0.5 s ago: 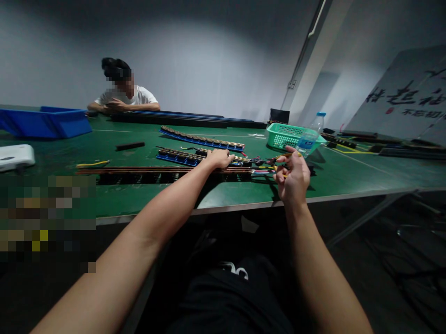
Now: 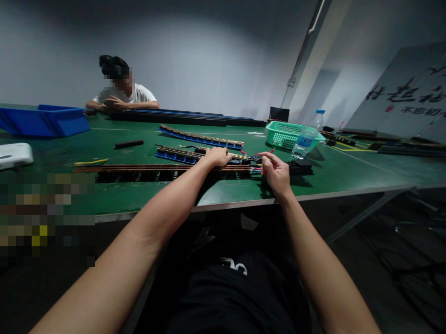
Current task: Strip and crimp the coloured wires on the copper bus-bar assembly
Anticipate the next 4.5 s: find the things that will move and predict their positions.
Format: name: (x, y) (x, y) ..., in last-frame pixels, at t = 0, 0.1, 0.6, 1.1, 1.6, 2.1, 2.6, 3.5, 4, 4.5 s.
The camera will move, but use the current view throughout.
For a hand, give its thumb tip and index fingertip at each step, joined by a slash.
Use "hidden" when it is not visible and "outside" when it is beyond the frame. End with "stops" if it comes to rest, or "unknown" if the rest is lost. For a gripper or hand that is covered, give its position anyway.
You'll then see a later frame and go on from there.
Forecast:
yellow-handled pliers: (262, 161) (260, 162) (274, 161) (287, 167) (287, 171) (261, 178) (278, 173) (280, 179) (270, 161) hidden
right hand: (263, 157)/(258, 156) (258, 161)/(253, 160) (285, 153)/(275, 155) (279, 170)/(292, 155) (290, 172)/(296, 158) (257, 186)/(250, 177) (270, 171)/(276, 169) (277, 176)/(271, 170) (275, 150)/(267, 154) unknown

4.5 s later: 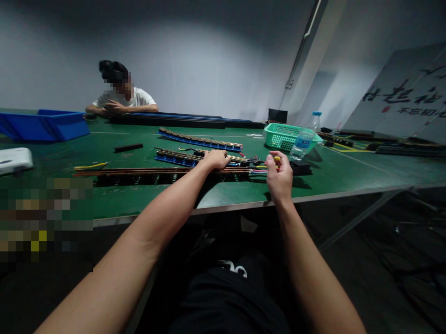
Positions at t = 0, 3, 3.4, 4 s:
yellow-handled pliers: hidden (265, 185) (259, 186) (270, 173)

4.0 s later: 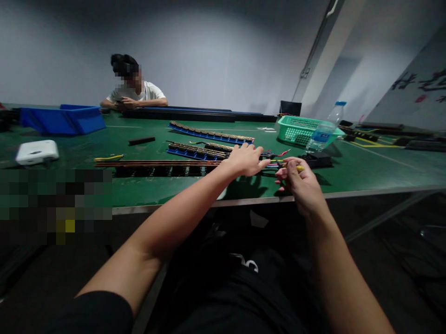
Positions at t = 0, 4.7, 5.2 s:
left hand: (269, 162)/(260, 154) (80, 198)/(69, 177) (81, 202)/(71, 186)
right hand: (288, 160)/(284, 163) (271, 172)/(277, 165) (270, 172)/(276, 165)

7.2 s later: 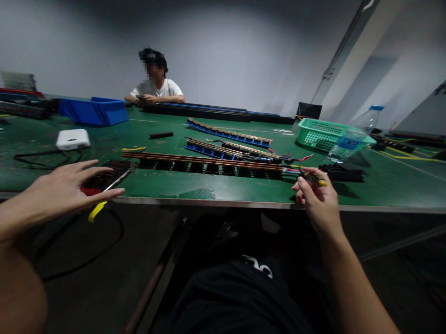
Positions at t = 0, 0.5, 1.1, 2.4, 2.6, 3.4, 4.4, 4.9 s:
left hand: (118, 188)/(106, 171) (108, 190)/(96, 168) (118, 188)/(107, 166) (107, 188)/(78, 160) (105, 191)/(89, 163) (102, 187)/(106, 164) unknown

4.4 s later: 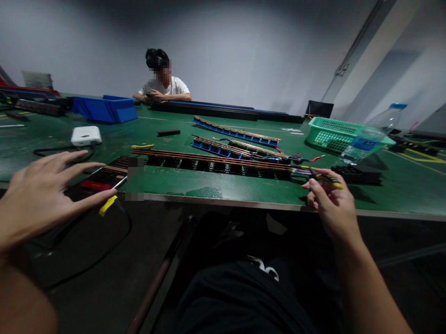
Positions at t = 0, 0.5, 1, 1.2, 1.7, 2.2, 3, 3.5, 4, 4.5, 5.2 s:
yellow-handled pliers: (326, 183) (326, 182) (326, 183) (327, 183) (310, 179) (330, 178) (326, 179) (344, 185) (355, 188) (356, 165) (307, 163)
right hand: (308, 179)/(315, 171) (309, 179)/(315, 171) (309, 179)/(316, 172) (309, 179)/(315, 171) (298, 178)/(300, 174) (320, 173)/(319, 174) (319, 171)/(319, 176) (344, 170)/(334, 174) (354, 190)/(353, 179) (389, 161)/(370, 152) (304, 162)/(300, 156)

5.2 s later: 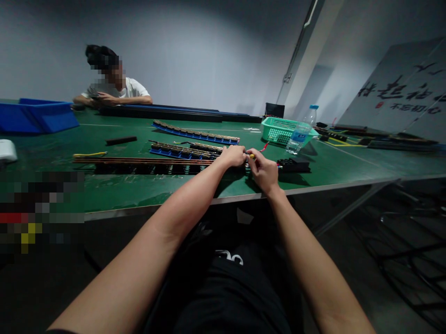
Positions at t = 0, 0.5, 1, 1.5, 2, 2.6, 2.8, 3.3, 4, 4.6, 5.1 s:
yellow-handled pliers: (252, 158) (271, 157) (279, 169) (256, 179) (251, 182) (267, 172) (265, 174) (281, 167) (261, 159) (257, 158) (274, 160)
right hand: (248, 157)/(247, 153) (272, 150)/(274, 146) (274, 171)/(290, 152) (248, 183)/(248, 167) (242, 192)/(241, 176) (284, 149)/(272, 164) (271, 156)/(265, 166) (315, 153)/(285, 153) (272, 143)/(260, 138) (255, 153)/(250, 149) (283, 149)/(281, 146)

